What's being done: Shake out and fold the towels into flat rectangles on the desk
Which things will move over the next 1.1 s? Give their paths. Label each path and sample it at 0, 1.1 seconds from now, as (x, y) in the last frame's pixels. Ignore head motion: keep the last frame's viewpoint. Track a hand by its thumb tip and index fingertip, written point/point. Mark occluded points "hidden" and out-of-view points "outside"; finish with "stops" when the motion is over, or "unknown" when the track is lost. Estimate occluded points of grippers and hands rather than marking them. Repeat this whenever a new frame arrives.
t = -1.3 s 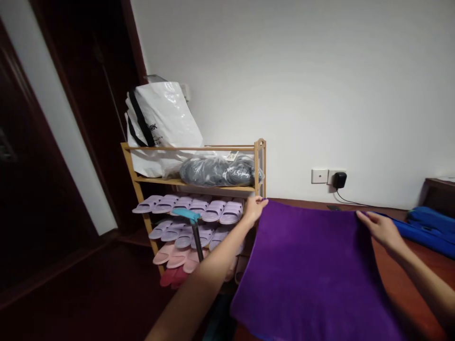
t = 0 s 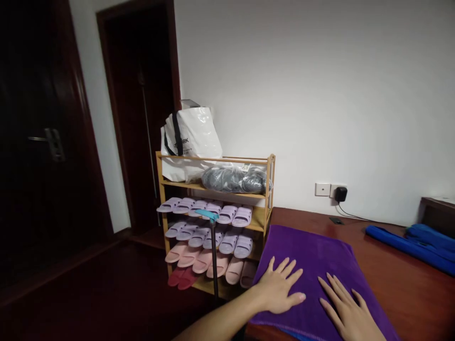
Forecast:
purple towel: (313, 279) (305, 232)
plain blue towel: (299, 335) (309, 261)
left hand: (306, 298)/(305, 271) (299, 241)/(301, 232)
right hand: (321, 303)/(317, 279) (311, 241)/(310, 232)

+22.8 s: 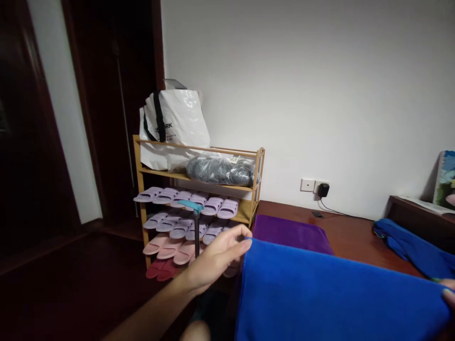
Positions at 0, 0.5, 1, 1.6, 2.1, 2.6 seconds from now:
blue towel with white tag: (341, 298) (345, 263) (304, 262) (296, 259) (294, 271) (296, 266)
left hand: (255, 242)/(250, 244) (258, 161)/(252, 163) (267, 195)/(264, 195) (273, 204)/(270, 203) (278, 220)/(275, 216) (290, 268)/(290, 250)

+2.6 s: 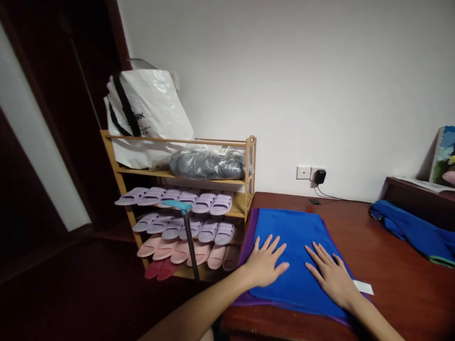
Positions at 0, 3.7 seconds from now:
blue towel with green trim: (416, 232) (382, 226)
right hand: (305, 268)/(305, 248) (384, 240)/(392, 232)

